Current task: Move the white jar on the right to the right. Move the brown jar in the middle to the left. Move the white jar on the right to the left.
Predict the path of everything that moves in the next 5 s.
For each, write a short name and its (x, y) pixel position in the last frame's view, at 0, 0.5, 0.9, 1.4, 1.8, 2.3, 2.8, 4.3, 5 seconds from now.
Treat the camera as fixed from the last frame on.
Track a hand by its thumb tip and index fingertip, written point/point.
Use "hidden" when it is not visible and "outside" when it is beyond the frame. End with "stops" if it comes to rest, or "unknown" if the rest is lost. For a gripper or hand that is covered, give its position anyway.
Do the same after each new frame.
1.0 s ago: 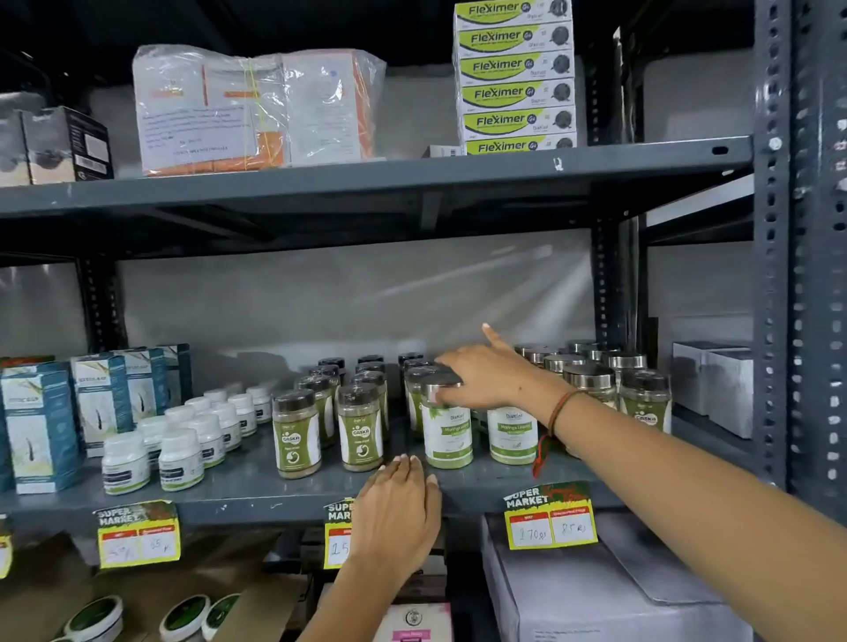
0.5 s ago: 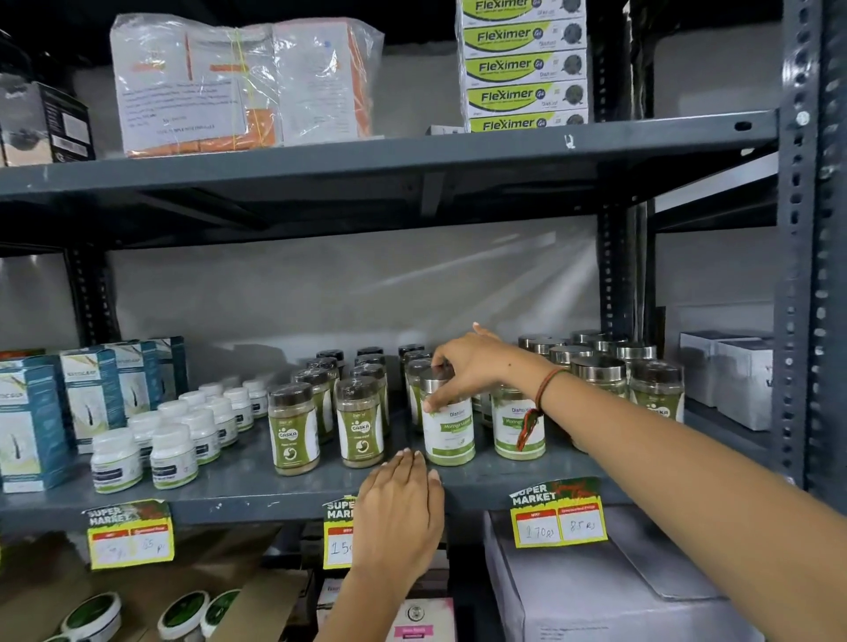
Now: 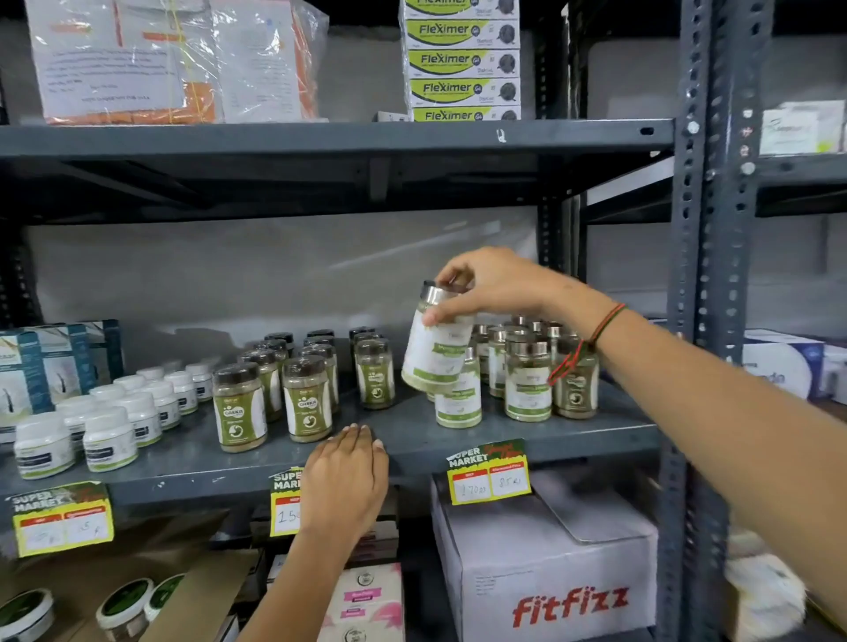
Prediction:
white-label jar with silver lid: (437, 342) (624, 370) (630, 379) stops
brown jar with olive label and dark lid: (576, 380) (576, 380) (576, 380) (576, 380) (576, 380) (575, 374) (539, 277) (382, 388) (383, 391)
right hand: (421, 316)/(433, 291) (580, 349)/(622, 331) (587, 362)/(632, 332) (588, 364)/(631, 342) (564, 360)/(568, 320) (560, 362)/(561, 333) (522, 275)/(524, 241) (363, 362)/(374, 331) (579, 323)/(605, 318)

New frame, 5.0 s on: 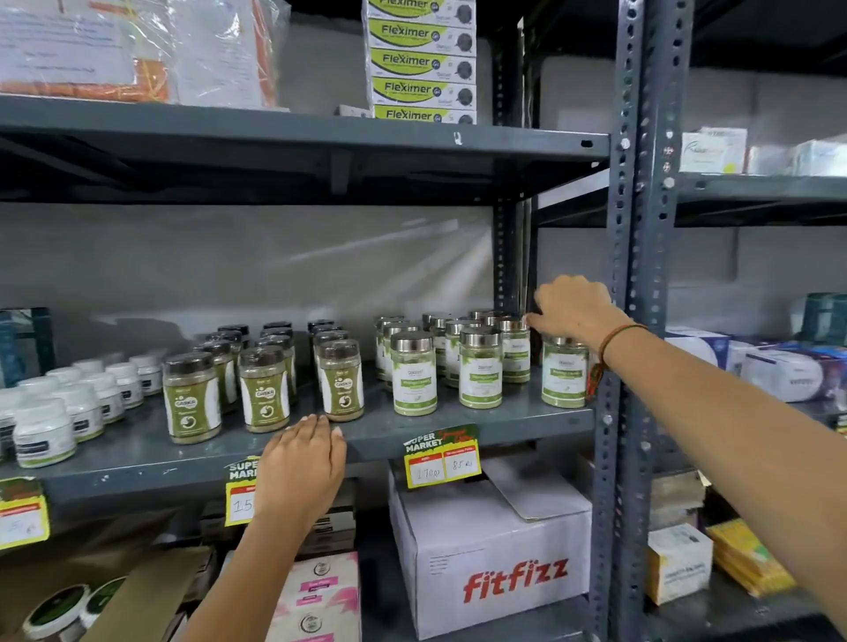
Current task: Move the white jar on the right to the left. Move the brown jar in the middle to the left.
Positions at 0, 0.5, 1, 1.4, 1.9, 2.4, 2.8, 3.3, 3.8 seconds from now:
white-label jar with silver lid: (565, 369) (554, 367) (544, 364) (545, 363) (537, 360) stops
right hand: (526, 316)/(549, 313) (534, 337)/(554, 330) (521, 340)/(533, 327) (516, 332)/(529, 315) (463, 351)/(469, 327) (465, 352)/(469, 329) (373, 332)/(377, 297) (331, 370)/(325, 339) (322, 365)/(319, 332)

